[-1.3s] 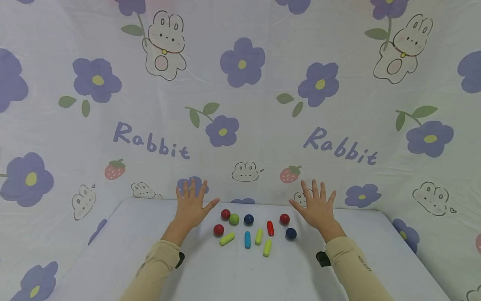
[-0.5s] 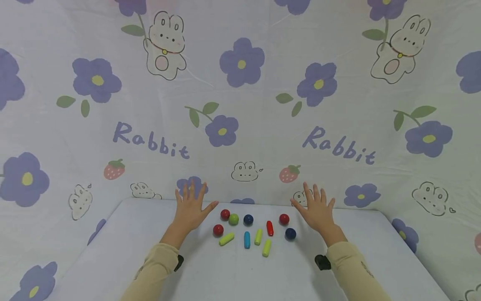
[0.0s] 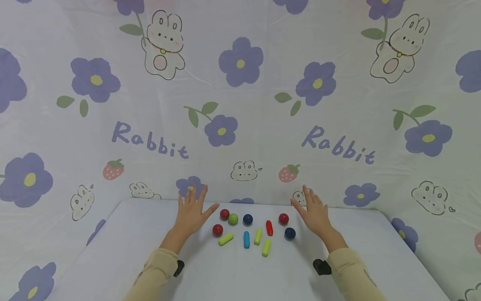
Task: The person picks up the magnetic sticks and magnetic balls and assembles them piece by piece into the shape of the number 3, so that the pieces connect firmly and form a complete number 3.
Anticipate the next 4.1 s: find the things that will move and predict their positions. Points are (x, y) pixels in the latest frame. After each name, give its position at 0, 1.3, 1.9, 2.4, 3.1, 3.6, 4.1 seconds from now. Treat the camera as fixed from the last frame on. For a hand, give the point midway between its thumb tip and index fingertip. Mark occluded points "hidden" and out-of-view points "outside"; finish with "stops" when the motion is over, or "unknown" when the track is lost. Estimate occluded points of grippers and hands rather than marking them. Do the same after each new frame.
left hand: (219, 192) (221, 203) (225, 207) (231, 209) (238, 211) (247, 215) (254, 219)
right hand: (297, 190) (293, 207) (288, 218) (288, 223) stops

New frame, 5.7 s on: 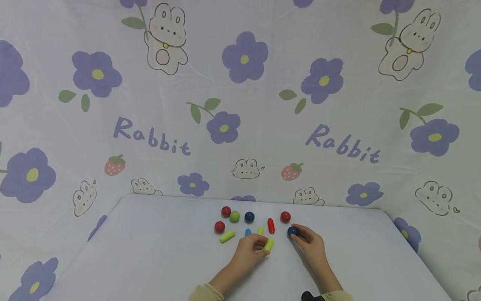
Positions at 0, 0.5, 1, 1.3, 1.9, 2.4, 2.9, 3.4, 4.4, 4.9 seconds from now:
yellow-green magnetic stick: (269, 246) (270, 246) (272, 248) (271, 249) (264, 247) (259, 252) (259, 255) stops
dark blue magnetic ball: (292, 232) (292, 232) (293, 232) (292, 232) (292, 232) (292, 231) (293, 232) (293, 232) (287, 240) (281, 245)
left hand: (270, 237) (270, 238) (271, 239) (271, 240) (264, 237) (259, 241) stops
right hand: (292, 223) (292, 223) (292, 223) (292, 223) (292, 223) (292, 224) (292, 224) (292, 223) (287, 229) (282, 234)

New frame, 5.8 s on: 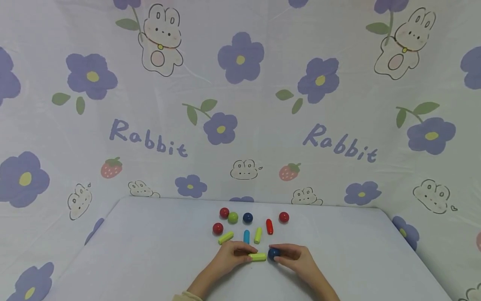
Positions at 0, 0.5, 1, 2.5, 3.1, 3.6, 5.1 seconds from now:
left hand: (257, 245) (257, 244) (257, 244) (257, 244) (257, 244) (253, 233) (222, 216)

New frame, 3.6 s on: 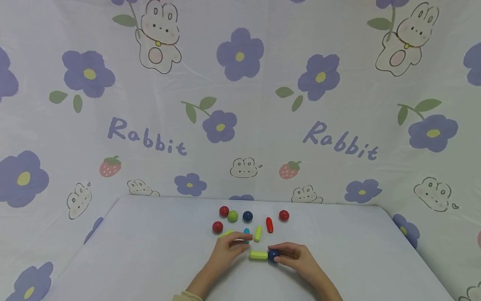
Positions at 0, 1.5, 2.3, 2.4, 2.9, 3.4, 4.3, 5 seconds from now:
red magnetic ball: (217, 227) (217, 227) (218, 227) (218, 226) (217, 222) (224, 225) (239, 241) (242, 250)
left hand: (253, 232) (222, 214) (225, 217) (225, 216) (224, 213) (231, 217) (244, 231) (248, 239)

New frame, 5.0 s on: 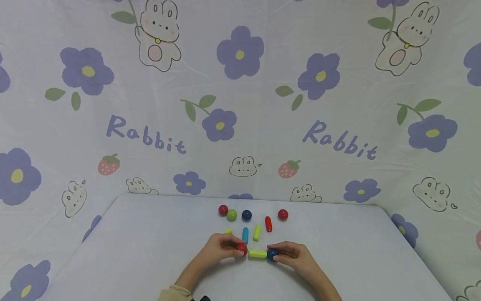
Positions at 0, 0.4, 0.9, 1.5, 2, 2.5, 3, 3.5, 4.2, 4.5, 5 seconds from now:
left hand: (247, 238) (248, 241) (251, 242) (259, 239) (264, 241) stops
right hand: (273, 241) (274, 241) (274, 242) (274, 242) (274, 243) (274, 242) (274, 240) (275, 231) (273, 218) (272, 216) (270, 215)

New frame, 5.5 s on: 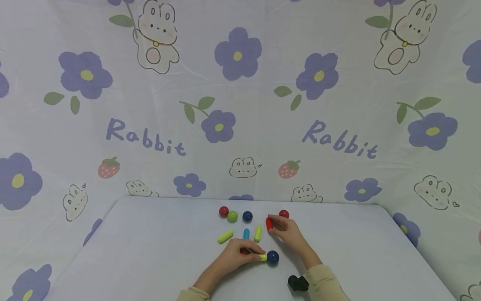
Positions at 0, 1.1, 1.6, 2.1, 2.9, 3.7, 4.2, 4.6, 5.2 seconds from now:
red magnetic stick: (269, 224) (271, 233) (272, 236) (273, 240) (271, 242) stops
right hand: (270, 216) (273, 223) (274, 226) (275, 228) (274, 230) (275, 229) (275, 230) (275, 230) (275, 223)

